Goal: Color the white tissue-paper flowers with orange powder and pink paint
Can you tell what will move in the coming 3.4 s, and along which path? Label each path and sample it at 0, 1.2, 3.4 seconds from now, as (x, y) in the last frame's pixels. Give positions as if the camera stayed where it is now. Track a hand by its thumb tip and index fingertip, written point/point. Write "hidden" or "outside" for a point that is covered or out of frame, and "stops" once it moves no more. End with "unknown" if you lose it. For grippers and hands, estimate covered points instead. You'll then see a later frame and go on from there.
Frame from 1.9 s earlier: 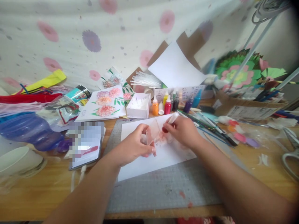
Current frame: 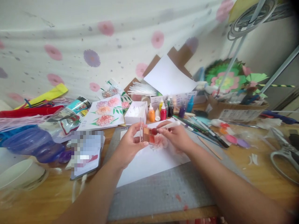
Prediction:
clear orange powder compact: (148, 135) (137, 126) hidden
white-handled makeup brush: (167, 126) (162, 135) (267, 138)
left hand: (150, 141)/(145, 125) (141, 132)/(133, 117) (127, 136)/(129, 132)
right hand: (159, 128)/(157, 131) (158, 136)/(163, 139) unknown

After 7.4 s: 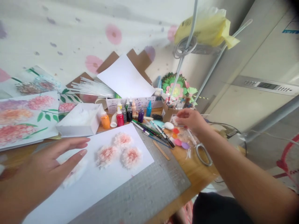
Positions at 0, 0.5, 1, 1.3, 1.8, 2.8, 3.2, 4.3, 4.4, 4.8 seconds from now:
white sheet with tissue-paper flowers: (96, 171) (96, 171) (96, 171) (96, 171) (96, 171) (96, 171) (96, 171) (96, 171) (96, 171) (103, 168)
small white tissue scrap: (174, 120) (139, 195) outside outside hidden hidden outside hidden hidden hidden
right hand: (173, 118)/(174, 116) (138, 195)/(144, 181) outside outside unknown

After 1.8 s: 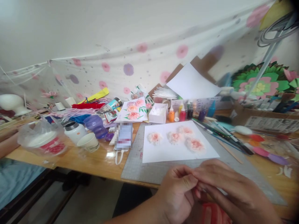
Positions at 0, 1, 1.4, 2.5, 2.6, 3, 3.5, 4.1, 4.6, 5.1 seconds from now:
white sheet with tissue-paper flowers: (177, 141) (177, 141) (177, 141) (177, 141) (177, 141) (176, 139) (176, 141) (176, 142) (173, 142) (172, 125)
left hand: (198, 176)/(196, 180) (220, 221)/(210, 216) (203, 190)/(199, 195) (161, 166)/(159, 171) (152, 160)/(153, 159) (149, 159)/(148, 157) unknown
right hand: (203, 183)/(188, 170) (211, 212)/outside (215, 188)/(207, 183) unknown

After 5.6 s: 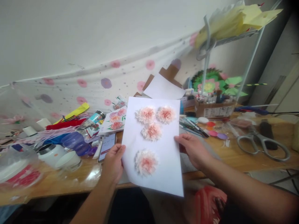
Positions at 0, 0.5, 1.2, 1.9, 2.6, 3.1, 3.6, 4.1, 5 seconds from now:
white sheet with tissue-paper flowers: (152, 143) (164, 164) (160, 157) (159, 153) stops
clear paint palette with colored wells: (217, 129) (217, 129) (217, 129) (217, 129) (222, 127) (169, 144) (153, 137) (150, 129) (152, 131)
left hand: (128, 145)/(125, 149) (141, 167)/(137, 179) (140, 151)/(137, 153) (151, 134)/(151, 136) (154, 133)/(153, 136) (153, 129)/(157, 130) (146, 130)/(147, 127) (143, 130)/(141, 126) (142, 126)/(143, 125)
right hand: (172, 136)/(175, 144) (175, 143)/(177, 142) (172, 142)/(174, 139) unknown

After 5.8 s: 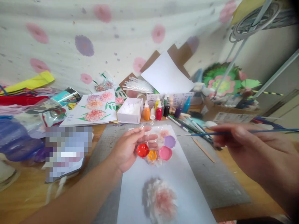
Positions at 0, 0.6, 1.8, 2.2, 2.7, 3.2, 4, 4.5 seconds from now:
clear paint palette with colored wells: (156, 144) (155, 143) (146, 133) stops
thin blue paintbrush: (238, 132) (220, 135) (194, 138) (189, 140) (189, 140) (193, 140) (192, 142) (193, 143)
left hand: (146, 131)/(150, 129) (146, 132)/(149, 129) (135, 125)/(138, 124) stops
right hand: (230, 130)/(218, 130) (203, 133)/(198, 138) (186, 135)/(185, 145) (181, 139)/(181, 150) (182, 139)/(181, 149) (183, 138)/(183, 150) (184, 141)/(184, 153) (186, 142)/(185, 153)

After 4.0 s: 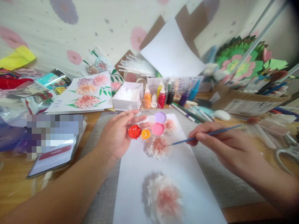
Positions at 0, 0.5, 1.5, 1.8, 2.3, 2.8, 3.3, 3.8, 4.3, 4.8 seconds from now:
clear paint palette with colored wells: (146, 124) (147, 124) (150, 129) (145, 123) stops
thin blue paintbrush: (206, 135) (207, 136) (228, 126) (215, 133) (208, 135) (208, 135) (208, 136) (208, 135) (208, 135) (203, 138)
left hand: (134, 114)/(137, 112) (134, 114)/(138, 112) (139, 117)/(143, 115) (134, 114)/(136, 112) (134, 114)/(137, 112) stops
right hand: (195, 133)/(194, 148) (197, 135)/(194, 147) (214, 125)/(209, 126) (207, 129)/(204, 134) (197, 132)/(195, 139) (199, 132)/(198, 143) (194, 135)/(193, 145) (196, 134)/(195, 144) (194, 134)/(192, 143) (191, 137)/(189, 144)

